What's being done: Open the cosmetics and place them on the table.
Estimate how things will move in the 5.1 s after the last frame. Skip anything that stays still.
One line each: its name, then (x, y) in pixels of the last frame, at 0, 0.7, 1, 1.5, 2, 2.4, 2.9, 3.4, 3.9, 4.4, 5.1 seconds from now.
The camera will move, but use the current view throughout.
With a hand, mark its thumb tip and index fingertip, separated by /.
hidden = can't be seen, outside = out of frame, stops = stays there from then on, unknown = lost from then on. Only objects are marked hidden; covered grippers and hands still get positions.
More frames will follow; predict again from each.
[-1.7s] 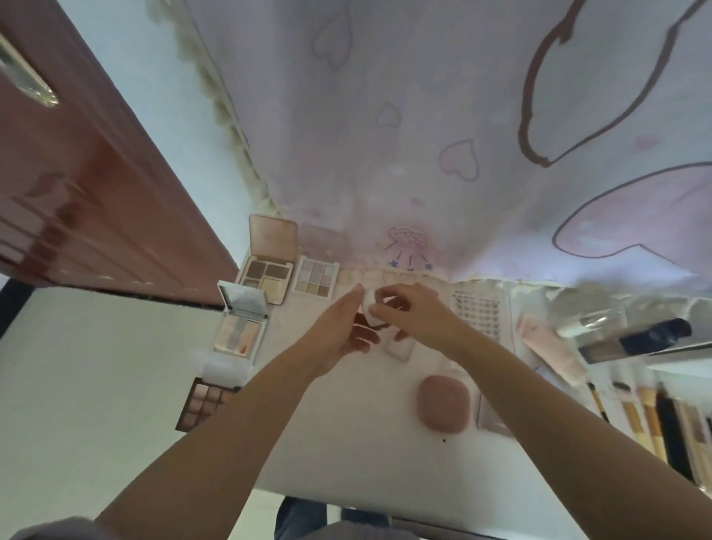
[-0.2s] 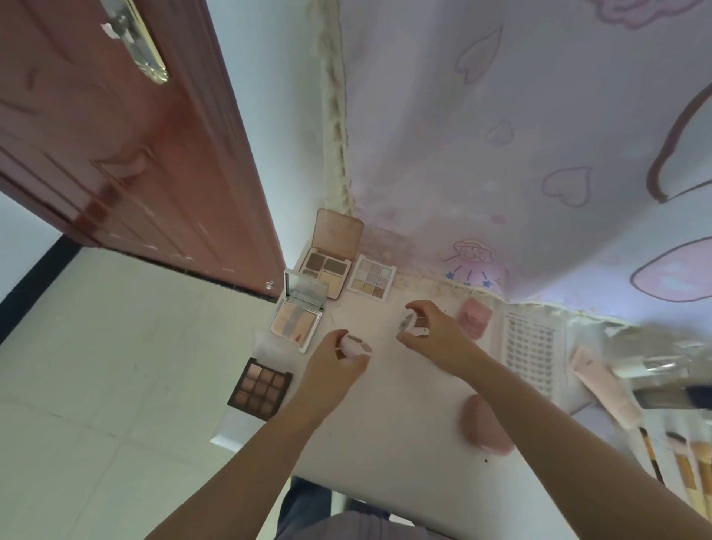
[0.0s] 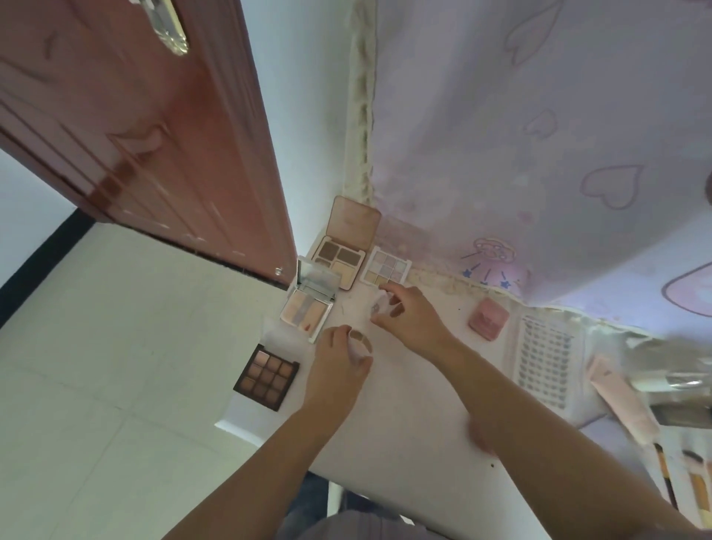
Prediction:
round three-shade concealer pot: (358, 344) (346, 332) stops
round concealer lid with black lettering: (382, 303) (357, 305) stops
small square white highlighter compact: (460, 359) (460, 359) (453, 358) (421, 368) (381, 346) (374, 337) stops
small pink two-shade blush compact: (487, 318) (487, 318) (487, 318) (487, 318) (487, 318) (487, 318) (480, 321) (465, 345) (439, 335) (425, 287) (425, 290)
left hand: (371, 352)/(351, 324) (409, 360)/(405, 337) (434, 364)/(448, 357) (411, 357)/(429, 369) (371, 360)/(373, 357) (368, 362)/(379, 364) (462, 313)/(471, 314) (457, 326)/(479, 343) (426, 321)/(451, 337) (420, 301)/(422, 288) (464, 383)/(472, 384)
right hand: (369, 315)/(377, 286) (463, 328)/(456, 327) (451, 363)/(459, 346) (441, 352)/(433, 348) (399, 310)/(393, 314) (417, 309)/(414, 305) (476, 326)/(485, 308) (460, 365)/(466, 340) (460, 314)/(455, 312) (441, 271)/(440, 276) (492, 414)/(490, 386)

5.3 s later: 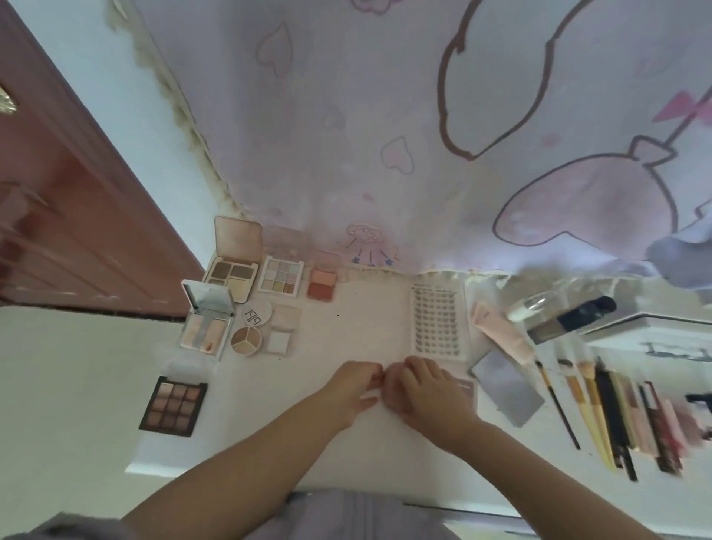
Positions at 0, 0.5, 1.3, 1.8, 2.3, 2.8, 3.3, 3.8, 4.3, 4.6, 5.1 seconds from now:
rounded pink powder compact: (398, 387) (346, 379) (237, 406) (230, 407) stops
clear four-shade eyeshadow palette: (465, 391) (465, 391) (465, 391) (465, 391) (451, 392) (392, 369) (329, 362) (309, 355) stops
left hand: (382, 372)/(391, 369) (324, 351)/(367, 366) (216, 421)/(236, 420) (283, 434)/(289, 439) (440, 390)/(451, 388) (375, 352)/(409, 359) (312, 351)/(344, 361) (296, 371)/(295, 369) (386, 354)/(391, 347) (446, 321)/(413, 302) (456, 317)/(432, 296)
right hand: (410, 444)/(403, 383) (337, 406)/(345, 372) (260, 354)/(262, 360) (356, 359)/(352, 350) (450, 424)/(455, 400) (383, 389)/(384, 361) (351, 318)/(350, 323) (328, 315)/(327, 306) (453, 306)/(448, 294) (470, 320)/(470, 311) (449, 303)/(424, 298)

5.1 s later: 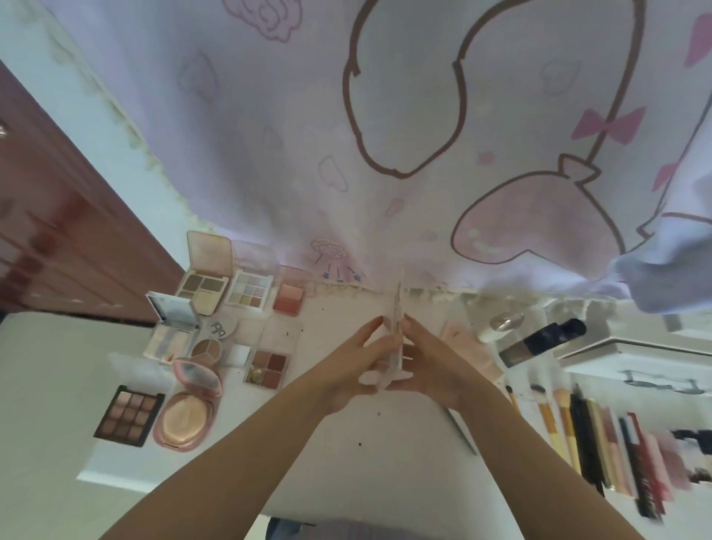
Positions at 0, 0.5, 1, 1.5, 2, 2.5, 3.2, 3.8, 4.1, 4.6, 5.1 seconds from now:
false eyelash case: (395, 336) (376, 327) (337, 317) stops
rectangular mirrored powder compact: (462, 429) (462, 429) (462, 429) (462, 429) (462, 400) (432, 416) (312, 431) (251, 479) (251, 455) (239, 437) (241, 421)
small pale pink tube cap: (494, 373) (494, 373) (494, 373) (494, 373) (494, 373) (494, 373) (494, 373) (494, 373) (494, 373) (494, 373) (480, 376)
left hand: (402, 335)/(388, 313) (320, 319)/(331, 309) (291, 295)/(297, 293) (287, 292)/(268, 261) (432, 411)/(430, 390) (399, 371)/(438, 409) (301, 410)/(333, 396) (233, 450)/(258, 434) (237, 464)/(249, 450) (226, 460)/(236, 456) (405, 391)/(414, 380)
right hand: (394, 321)/(379, 315) (400, 324)/(382, 322) (371, 326)/(360, 326) (377, 328)/(384, 314) (459, 418)/(470, 409) (434, 441)/(423, 391) (302, 424)/(327, 410) (271, 446)/(268, 436) (272, 393)/(276, 403) (249, 384)/(249, 375) (465, 369)/(464, 353)

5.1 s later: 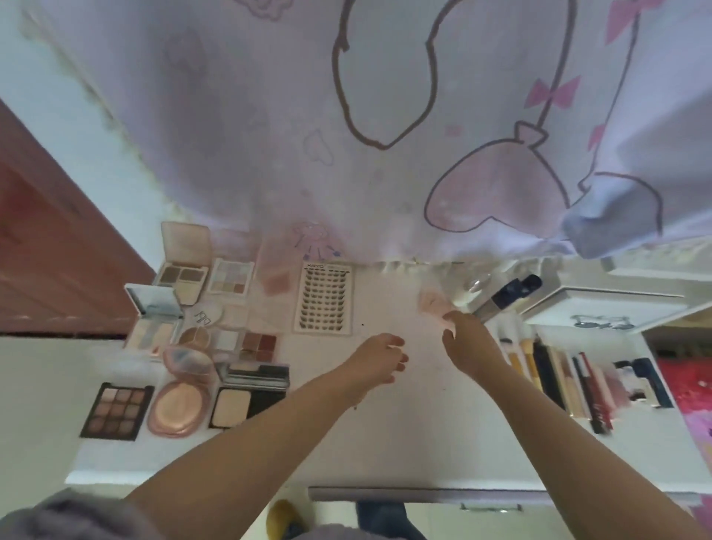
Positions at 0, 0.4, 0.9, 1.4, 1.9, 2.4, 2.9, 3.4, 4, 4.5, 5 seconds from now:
pink cosmetic tube: (436, 304) (443, 309) (415, 357) (394, 353) (395, 342) (395, 341) (377, 310) (377, 288) stops
small pale pink tube cap: (459, 335) (450, 335) (436, 335) (413, 341) (421, 322) (431, 320) (435, 308) (395, 286) stops
small white cosmetic bottle: (464, 295) (464, 295) (464, 295) (464, 295) (464, 295) (464, 295) (464, 295) (464, 295) (442, 287) (422, 279) (406, 292)
shiny metallic bottle cap: (477, 284) (477, 284) (477, 284) (477, 284) (477, 284) (477, 284) (477, 284) (477, 284) (458, 276) (438, 269) (430, 286)
left hand: (397, 350)/(404, 342) (429, 330)/(443, 306) (438, 363)/(432, 367) (411, 359)/(400, 350) (420, 340)/(406, 341) (416, 337)/(403, 334) (381, 300)/(377, 301) (375, 269)/(362, 280) (447, 304)/(438, 283) (426, 283)/(409, 271) (415, 296)/(409, 267)
right hand: (446, 328)/(444, 315) (454, 338)/(463, 326) (428, 329)/(423, 336) (402, 325)/(416, 347) (417, 321)/(405, 314) (415, 307)/(409, 313) (426, 306)/(424, 300) (400, 285)/(394, 279) (462, 270)/(449, 262) (428, 255)/(433, 268) (421, 261)/(421, 287)

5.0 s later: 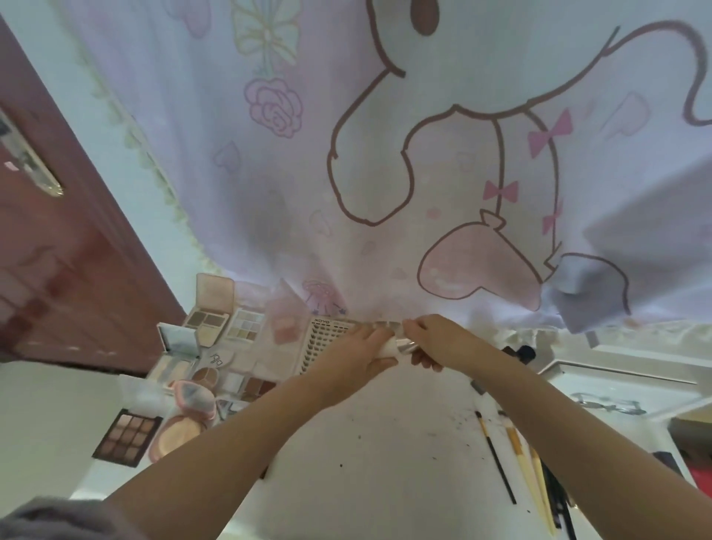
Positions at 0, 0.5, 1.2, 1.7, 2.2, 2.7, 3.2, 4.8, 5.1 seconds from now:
small white cosmetic bottle: (388, 350) (387, 362) (377, 388) (406, 329) stops
shiny metallic bottle cap: (406, 345) (406, 345) (434, 337) (430, 358) (423, 351) (428, 344) stops
square glass foundation bottle: (478, 385) (478, 385) (478, 385) (478, 385) (478, 385) (485, 377) (454, 377) (395, 356) (396, 355)
square black bottle cap: (502, 363) (502, 363) (502, 363) (502, 363) (502, 363) (501, 358) (479, 358) (423, 361) (415, 364)
left hand: (395, 354)/(393, 327) (390, 353)/(404, 343) (382, 363)/(392, 374) (411, 339)/(394, 328) (415, 329)/(392, 322) (491, 380)/(483, 355) (484, 380)/(473, 369) (407, 360)/(393, 352) (407, 363)/(389, 347)
right hand: (400, 321)/(401, 346) (411, 345)/(389, 328) (431, 335)/(426, 320) (430, 356)/(435, 356) (426, 346)/(430, 349) (490, 341)/(493, 334) (473, 352)/(470, 348) (421, 367)/(424, 355) (414, 369)/(416, 352)

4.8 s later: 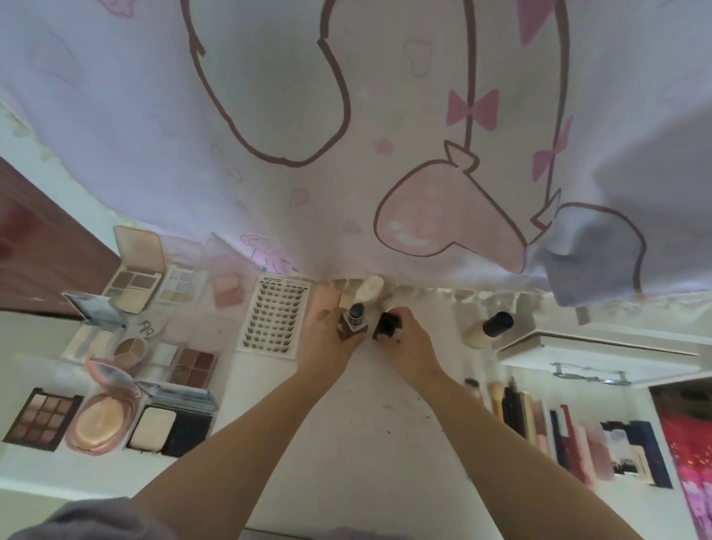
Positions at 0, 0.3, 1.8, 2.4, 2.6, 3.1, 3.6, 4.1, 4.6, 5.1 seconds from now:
round beige foundation bottle: (476, 335) (476, 335) (362, 398) (353, 393) (356, 389) (359, 372) (352, 366) (356, 370) (363, 361) (404, 352)
round black cap with applicator wand: (497, 324) (497, 324) (408, 372) (400, 388) (409, 385) (420, 360) (437, 348) (452, 351) (495, 340) (448, 360)
left hand: (365, 328)/(350, 318) (365, 331)/(346, 311) (399, 410)/(383, 408) (385, 421)/(375, 403) (388, 417)/(380, 398) (388, 397)/(380, 377) (378, 389)/(371, 361) (380, 393)/(373, 372) (382, 378)/(385, 349) (415, 357)/(405, 342)
right hand: (381, 334)/(387, 320) (374, 336)/(378, 315) (387, 343)/(403, 367) (401, 365)/(400, 375) (398, 360)/(401, 380) (419, 351)/(406, 349) (423, 329)/(424, 348) (434, 334)/(436, 346) (493, 331)/(480, 339) (441, 366)/(439, 350)

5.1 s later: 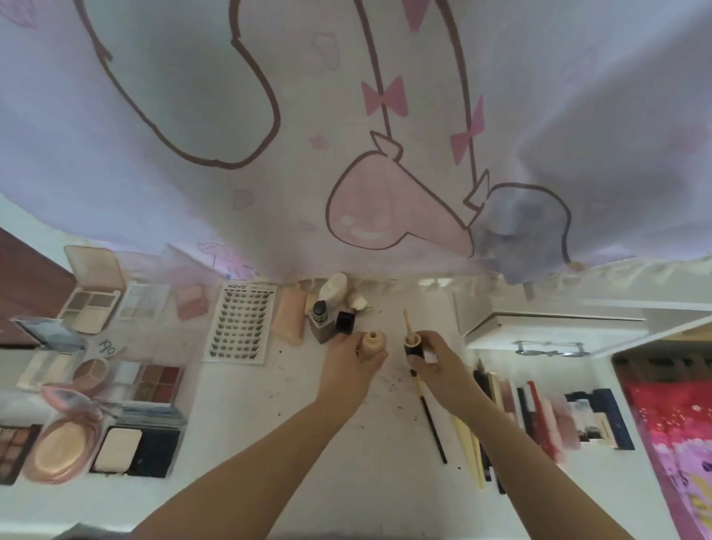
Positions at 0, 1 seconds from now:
round beige foundation bottle: (372, 345) (372, 320)
round black cap with applicator wand: (414, 349) (392, 315)
left hand: (381, 349)/(372, 334) (425, 383)/(408, 394)
right hand: (408, 355)/(405, 339) (442, 388)/(454, 374)

